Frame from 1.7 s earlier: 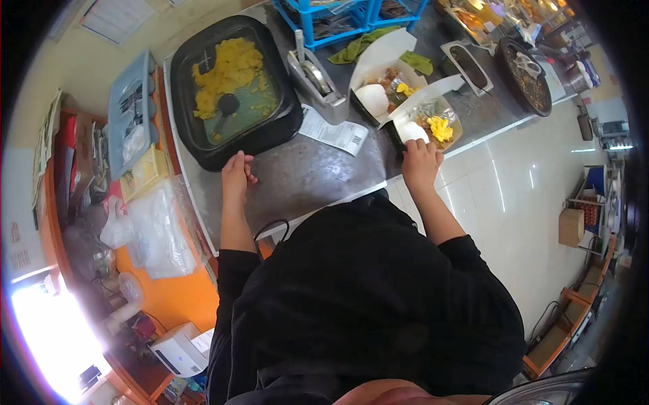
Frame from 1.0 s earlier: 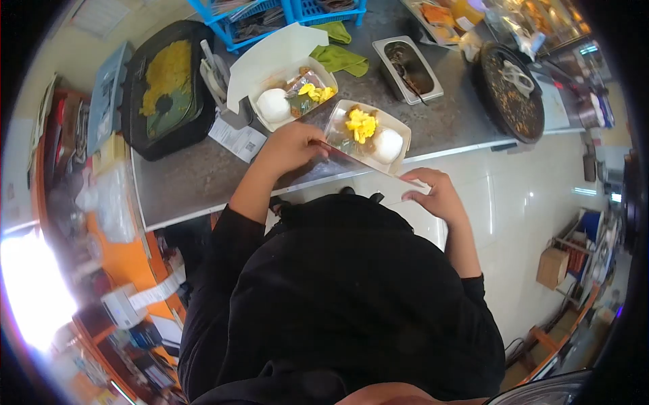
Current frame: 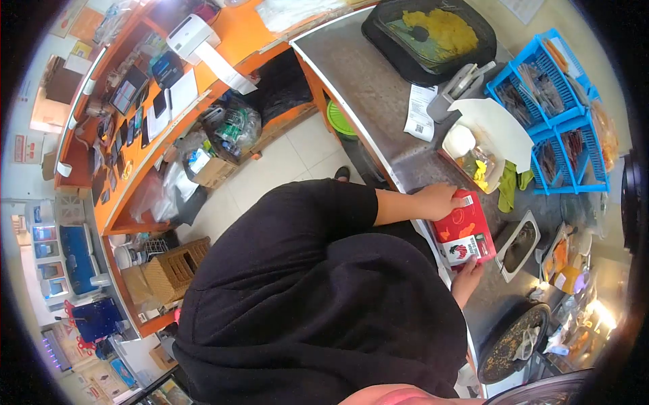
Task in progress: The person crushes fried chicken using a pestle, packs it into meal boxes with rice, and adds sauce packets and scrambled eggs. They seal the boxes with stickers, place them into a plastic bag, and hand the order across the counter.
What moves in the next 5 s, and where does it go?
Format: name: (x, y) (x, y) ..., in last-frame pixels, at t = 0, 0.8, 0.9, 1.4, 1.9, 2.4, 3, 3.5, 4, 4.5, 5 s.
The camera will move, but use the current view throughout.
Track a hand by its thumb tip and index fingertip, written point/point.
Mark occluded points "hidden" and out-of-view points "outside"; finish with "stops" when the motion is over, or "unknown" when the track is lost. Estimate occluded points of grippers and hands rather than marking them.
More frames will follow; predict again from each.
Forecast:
red cardboard meal box: (463, 231) (454, 232) (453, 235) (432, 223) (355, 104) (374, 74) stops
red cardboard meal box: (475, 155) (475, 155) (475, 155) (475, 155) (483, 160) (453, 212) (445, 211) (451, 213) (447, 207) (448, 210) (449, 195)
left hand: (461, 204)/(455, 191) (464, 234)/(478, 217) (462, 235)/(478, 214) (415, 213)/(455, 201) (340, 107)/(365, 70) (392, 107)/(408, 62) (436, 189)/(431, 173) (445, 185)/(440, 170) (456, 197)/(468, 180) (457, 198)/(464, 179) (454, 175)/(464, 163)
right hand: (473, 257)/(474, 257) (475, 232)/(482, 224) (475, 231)/(483, 223) (476, 200)/(476, 198) (456, 167)/(455, 165) (447, 278)/(468, 258) (460, 235)/(469, 238) (473, 232)/(470, 235) (474, 207)/(477, 202) (472, 205)/(474, 201) (473, 191)/(474, 185)

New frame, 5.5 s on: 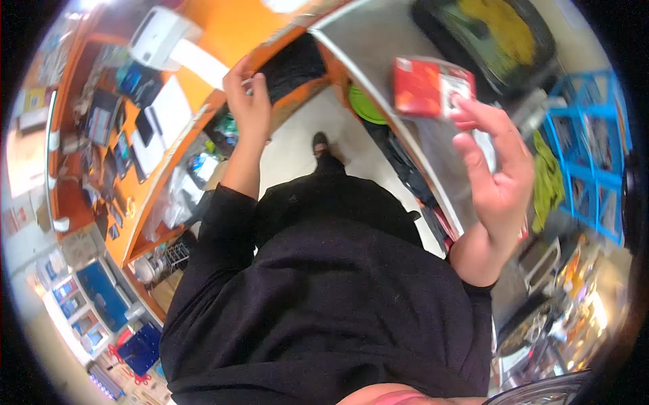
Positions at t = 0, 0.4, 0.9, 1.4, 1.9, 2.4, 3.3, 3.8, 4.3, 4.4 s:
white printed sticker: hidden hidden hidden (203, 70) (187, 68) (182, 63) (175, 63) (171, 43) stops
white printed sticker: hidden hidden hidden (245, 84) (234, 76) (231, 68) (218, 68) (214, 69) (209, 74) (209, 75)
left hand: (260, 75)/(246, 59) (179, 81)/(177, 82) (186, 63)/(191, 61) (204, 74)/(208, 63) (192, 71)/(195, 60) (191, 69)/(194, 57) (184, 74)/(186, 58) (191, 79)/(192, 62) stops
right hand: (456, 138)/(457, 100) (149, 127)/(145, 120) (150, 102)/(154, 98) (198, 61)/(193, 55) (187, 60)/(186, 57) (179, 56)/(177, 53) (179, 57)/(176, 52) (182, 66)/(181, 40) (185, 61)/(183, 37) (185, 61)/(183, 40)

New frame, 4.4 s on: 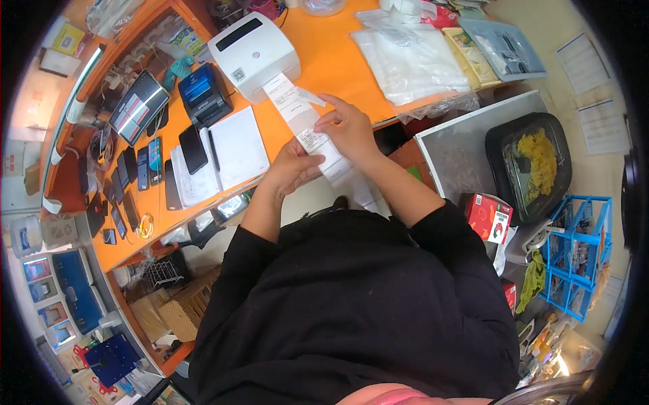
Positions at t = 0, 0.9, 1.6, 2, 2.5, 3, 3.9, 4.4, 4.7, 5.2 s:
red cardboard meal box: (508, 294) (508, 294) (508, 294) (508, 294) (504, 312) (506, 306) (483, 216) stops
white printed sticker: (311, 97) hidden hidden (524, 310) (514, 306) hidden hidden hidden hidden hidden
white printed sticker: (311, 139) (492, 198) (484, 191) (484, 191) (484, 191) hidden hidden hidden hidden hidden
clear plastic bag: hidden hidden hidden hidden hidden hidden (408, 63) (405, 57) (409, 53) (475, 7)
left hand: (325, 157)/(322, 134) (484, 241)/(501, 192) (483, 243)/(502, 197) (493, 316)/(526, 295) (494, 317)/(525, 297) (514, 260)/(535, 232) (387, 75)/(388, 63) (374, 60)/(373, 48) (386, 65)/(387, 53) (417, 64)/(417, 55)
right hand: (320, 128)/(322, 98) (507, 211)/(508, 198) (520, 220)/(522, 202) (526, 309)/(534, 291) (504, 312)/(525, 298) (505, 329)/(522, 295) (427, 72)/(421, 71) (420, 69)/(419, 67) (430, 56)/(427, 55) outside

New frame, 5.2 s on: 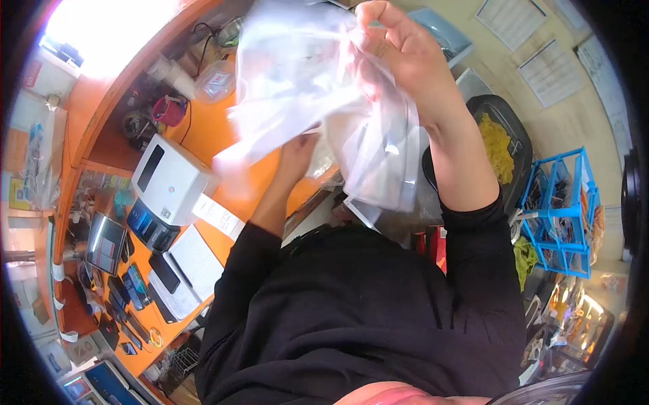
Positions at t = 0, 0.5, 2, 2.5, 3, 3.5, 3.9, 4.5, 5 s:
clear plastic bag: (319, 96) (381, 135) (335, 105) (316, 116) (338, 106) (391, 175) (389, 171) (396, 168) (397, 172)
left hand: (315, 137)/(314, 124) (334, 164)/(340, 154) (265, 120)/(260, 103) (291, 139)/(295, 139) (317, 143)/(316, 131) (369, 163)/(373, 164) (365, 181)/(360, 165) (373, 185)/(372, 179) (378, 183)/(376, 179)
right hand: (351, 41)/(350, 33) (425, 99)/(423, 87) (406, 116)/(409, 113) (407, 64)/(411, 67) (417, 55)/(420, 57) (388, 113)/(386, 112) (417, 53)/(415, 52) (422, 54)/(425, 55) (403, 216)/(401, 207)

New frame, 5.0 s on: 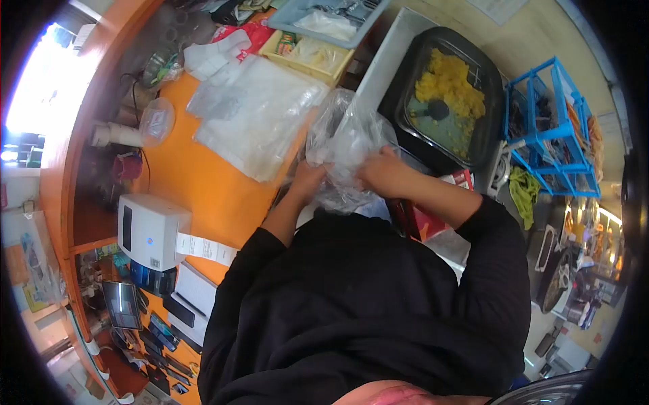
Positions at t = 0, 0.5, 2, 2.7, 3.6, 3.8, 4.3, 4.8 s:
red cardboard meal box: hidden (414, 221) (427, 210) (355, 189) (374, 170) (378, 166) (381, 140) (380, 176)
red cardboard meal box: (436, 205) (440, 208) (365, 195) hidden hidden hidden (417, 152) (385, 199)
clear plastic bag: (348, 147) (341, 164) (373, 196) (365, 204) (369, 174) (377, 171) (382, 158) (383, 184)
left hand: (331, 165)/(330, 160) (316, 159)/(300, 146) (333, 202)/(326, 148) (317, 226)/(310, 169) (402, 208)/(394, 172) (381, 183)/(377, 171) (343, 94)/(371, 102) (349, 164)/(357, 153)
right hand: (369, 191)/(365, 181) (453, 238)/(428, 190) (437, 230)/(417, 198) (365, 220)/(355, 169) (362, 191)/(374, 178) (331, 219)/(346, 197) (401, 197)/(432, 193) (382, 108)/(377, 119)

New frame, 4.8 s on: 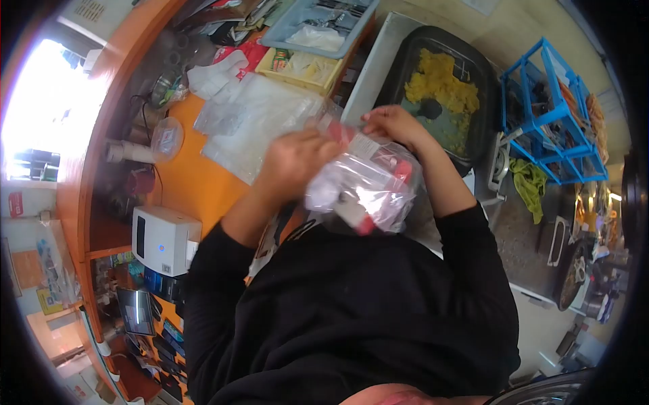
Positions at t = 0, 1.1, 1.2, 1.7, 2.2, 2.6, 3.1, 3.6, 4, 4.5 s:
red cardboard meal box: (363, 174) (351, 186) (353, 187) (360, 190) (349, 189) (350, 182) (358, 193) (358, 197) (361, 199) (362, 203)
clear plastic bag: (361, 180) (340, 183) (342, 181) (352, 186) (350, 197) (351, 189) (361, 201) stops
thin white cable tie: hidden (352, 85) (374, 118) (350, 207) (361, 190) (360, 185) (356, 183) (361, 181) stops
left hand: (327, 163)/(333, 152) (353, 192)/(349, 181) (352, 184)/(346, 178) (363, 197)/(353, 177) (353, 208)/(352, 200) (349, 204)/(349, 197) (357, 185)/(354, 175) (356, 185)/(357, 179) stops
right hand: (366, 111)/(365, 122) (354, 84)/(351, 80) (381, 125)/(380, 117) (358, 218)/(355, 213) (369, 183)/(366, 176) (368, 183)/(367, 183) (365, 195)/(367, 187) (372, 189)/(371, 184) (374, 195)/(371, 185) (376, 197)/(374, 191)

